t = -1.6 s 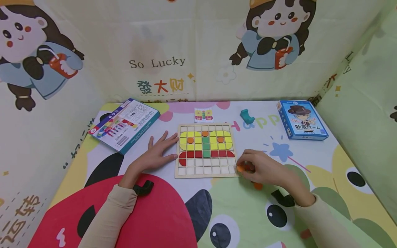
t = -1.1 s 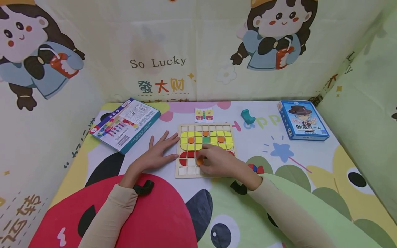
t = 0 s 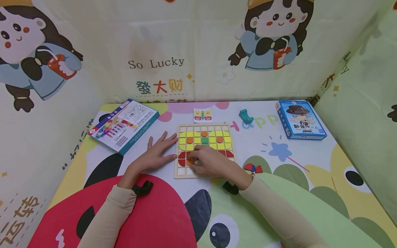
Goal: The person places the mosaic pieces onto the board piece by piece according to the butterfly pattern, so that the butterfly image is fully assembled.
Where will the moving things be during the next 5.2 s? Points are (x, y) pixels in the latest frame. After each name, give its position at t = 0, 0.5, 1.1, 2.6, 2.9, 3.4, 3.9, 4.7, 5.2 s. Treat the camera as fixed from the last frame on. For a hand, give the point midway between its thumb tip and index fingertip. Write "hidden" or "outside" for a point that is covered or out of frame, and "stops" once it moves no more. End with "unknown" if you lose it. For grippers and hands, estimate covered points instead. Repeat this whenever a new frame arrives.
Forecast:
red quarter-circle mosaic piece: (259, 169) (259, 169) (258, 169) (260, 165) (259, 166) (259, 167) (234, 159) (199, 160) (198, 162)
right hand: (188, 166) (226, 163) (259, 174) (261, 168) (260, 170) (259, 171) (232, 165) (195, 165) (194, 166)

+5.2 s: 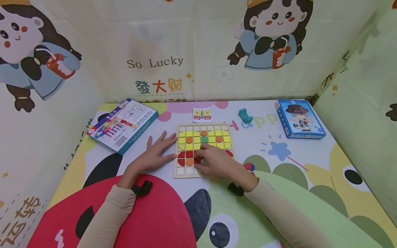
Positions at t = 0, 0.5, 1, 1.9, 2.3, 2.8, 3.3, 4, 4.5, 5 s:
blue semicircle mosaic piece: (252, 167) hidden hidden (254, 165) (256, 164) (243, 159) (212, 160) (206, 159) stops
right hand: (193, 165) (208, 161) (250, 167) (255, 167) (257, 169) (244, 164) (212, 164) (205, 164) (221, 162) (248, 171)

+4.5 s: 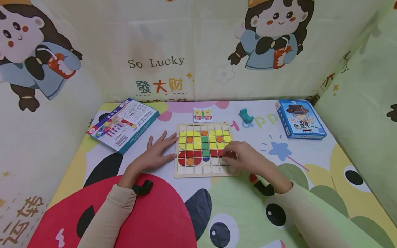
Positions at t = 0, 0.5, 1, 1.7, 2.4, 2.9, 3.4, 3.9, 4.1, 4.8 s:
red quarter-circle mosaic piece: hidden (248, 166) (247, 163) (246, 161) (216, 160) stops
orange round mosaic piece: (257, 184) (257, 184) (257, 184) (257, 184) hidden hidden hidden (256, 184) (256, 182) (237, 164)
right hand: (222, 162) (249, 171) (248, 165) (247, 165) (217, 165) (214, 164) (218, 163) (252, 184) (256, 188) (236, 168)

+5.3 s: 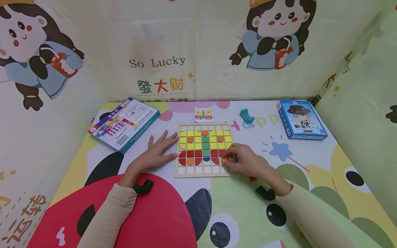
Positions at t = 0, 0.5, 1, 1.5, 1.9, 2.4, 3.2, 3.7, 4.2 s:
red quarter-circle mosaic piece: (252, 178) (252, 178) (252, 178) (252, 177) (250, 174) (250, 172) (249, 172) (242, 165) (231, 159)
right hand: (223, 164) (221, 163) (226, 165) (251, 177) (252, 179) (251, 175) (248, 177) (241, 169) (231, 164)

